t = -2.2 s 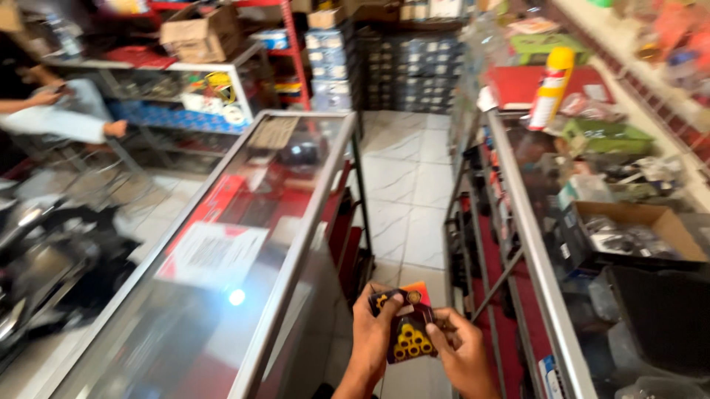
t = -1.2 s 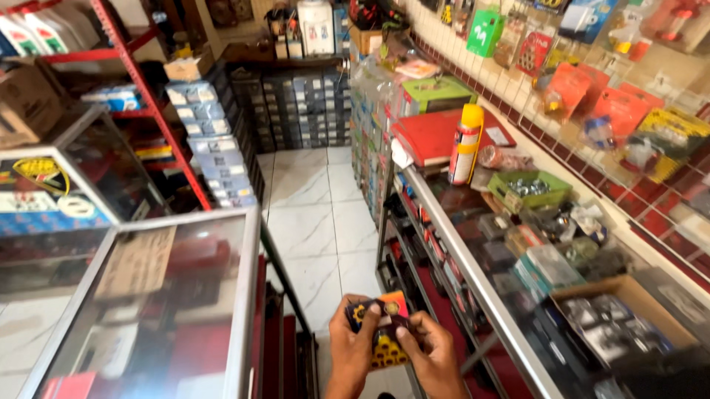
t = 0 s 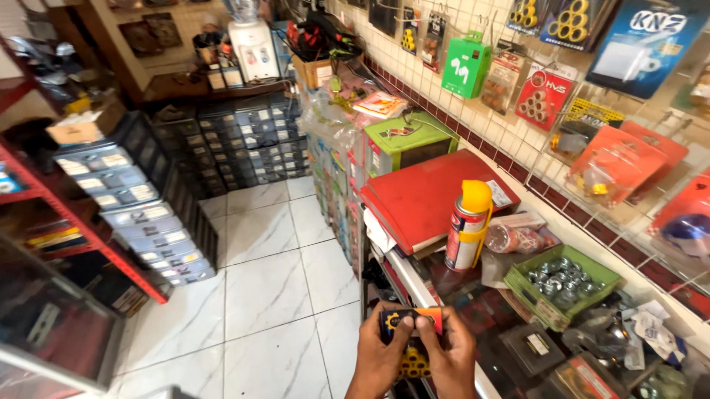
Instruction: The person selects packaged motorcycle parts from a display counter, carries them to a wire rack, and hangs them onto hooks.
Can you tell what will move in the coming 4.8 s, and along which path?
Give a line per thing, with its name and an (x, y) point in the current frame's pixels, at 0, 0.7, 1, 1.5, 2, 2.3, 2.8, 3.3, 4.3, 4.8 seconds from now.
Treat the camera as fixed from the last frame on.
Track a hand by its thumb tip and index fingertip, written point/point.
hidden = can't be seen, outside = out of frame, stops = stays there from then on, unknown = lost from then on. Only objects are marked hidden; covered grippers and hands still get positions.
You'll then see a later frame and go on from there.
blister pack of yellow roller weights: (412, 342) (343, 244) (346, 218) (376, 169) (396, 149) (403, 125) (429, 53) outside outside outside
left hand: (411, 319)/(407, 320) (341, 226)/(341, 225) (345, 198)/(348, 204) (382, 153)/(381, 158) (403, 136)/(402, 144) (411, 113)/(410, 121) (427, 43)/(439, 48) outside (485, 26)/(498, 9) (487, 21)/(493, 12)
right hand: (422, 320)/(420, 317) (355, 229)/(356, 229) (359, 205)/(359, 206) (399, 162)/(398, 161) (434, 153)/(434, 152) (442, 137)/(441, 135) (444, 46)/(445, 46) outside outside outside

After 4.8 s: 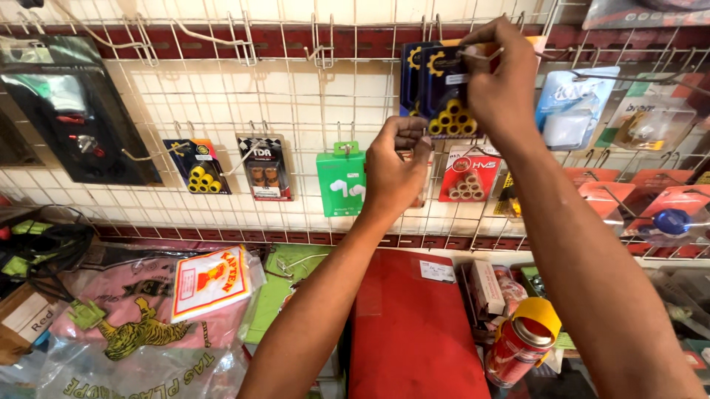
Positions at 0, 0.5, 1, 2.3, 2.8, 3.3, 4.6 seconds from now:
blister pack of yellow roller weights: (453, 91) (431, 90) (428, 88) (427, 87) (429, 89) (428, 92) (433, 107)
left hand: (427, 138)/(422, 125) (404, 56)/(401, 35) (397, 52)/(403, 35) (403, 54)/(402, 50) unknown
right hand: (469, 49)/(469, 46) (453, 52)/(454, 45) (451, 57)/(450, 42) (437, 120)/(420, 94) (427, 124)/(414, 93) (428, 125)/(415, 99) (425, 289)/(418, 247)

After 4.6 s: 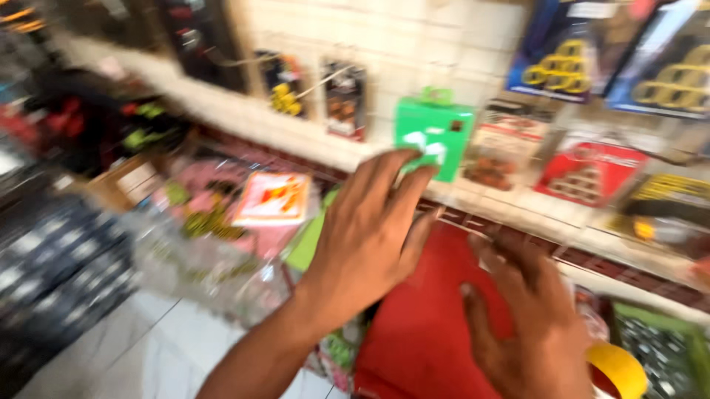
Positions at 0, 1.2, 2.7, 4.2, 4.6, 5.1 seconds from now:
left hand: (429, 214)/(427, 166) outside unknown
right hand: (467, 287)/(474, 237) outside unknown

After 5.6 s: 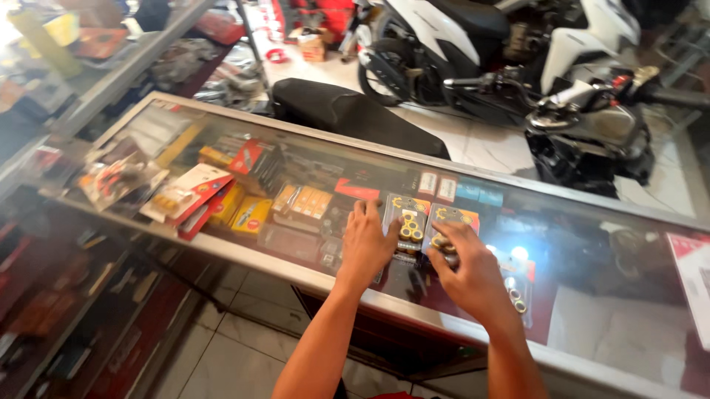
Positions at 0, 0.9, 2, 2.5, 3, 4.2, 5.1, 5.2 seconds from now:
blister pack of yellow roller weights: (407, 222) (397, 218) (474, 295) outside outside outside hidden hidden
left hand: (401, 222)/(380, 203) (389, 224)/(375, 212) (488, 271)/(484, 269) outside outside outside unknown
right hand: (428, 251)/(433, 223) (389, 246)/(398, 221) (486, 332)/(521, 293) outside outside outside unknown

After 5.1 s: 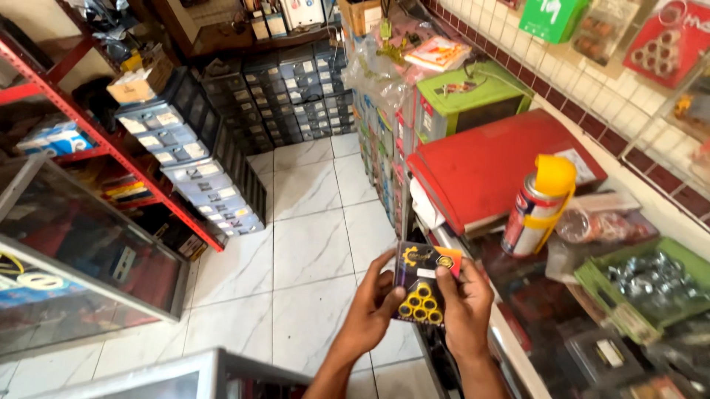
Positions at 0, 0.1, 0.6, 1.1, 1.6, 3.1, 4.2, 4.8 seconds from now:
blister pack of yellow roller weights: (425, 284) (421, 277) (390, 189) (390, 145) (434, 102) outside outside outside
left hand: (406, 290)/(401, 254) (401, 284)/(395, 237) (374, 197)/(369, 157) (376, 148)/(374, 115) (417, 102)/(424, 67) outside outside outside
right hand: (442, 268)/(437, 257) (437, 259)/(434, 245) (406, 189)/(423, 166) (404, 148)/(425, 127) (446, 117)/(476, 93) outside outside outside

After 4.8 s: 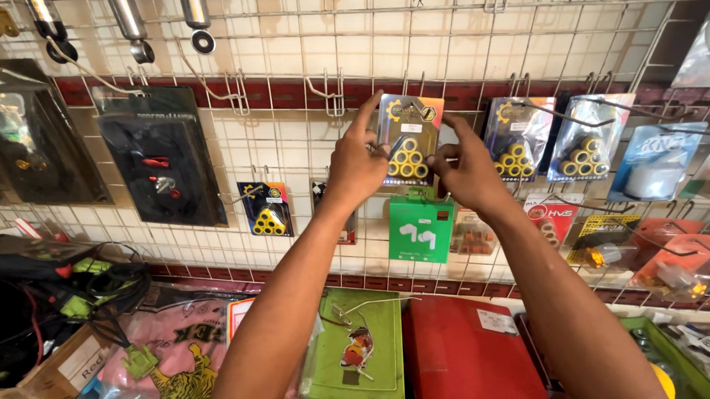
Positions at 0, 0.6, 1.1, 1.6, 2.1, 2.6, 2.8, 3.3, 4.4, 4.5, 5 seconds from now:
left hand: (388, 150)/(380, 91) (402, 126)/(391, 85) (409, 116)/(413, 97) (412, 109)/(410, 95) (412, 116)/(394, 93) (413, 116)/(403, 95) (414, 114)/(410, 100) (410, 122)/(399, 102) (403, 255)/(407, 229) (402, 279)/(405, 251) outside/(325, 385)
right hand: (428, 160)/(438, 117) (432, 135)/(446, 83) (424, 121)/(417, 109) (422, 119)/(417, 110) (425, 124)/(418, 113) (427, 122)/(418, 113) (428, 123)/(420, 115) (431, 145)/(428, 127) (460, 286)/(455, 255) (451, 307)/(445, 274) outside/(344, 382)

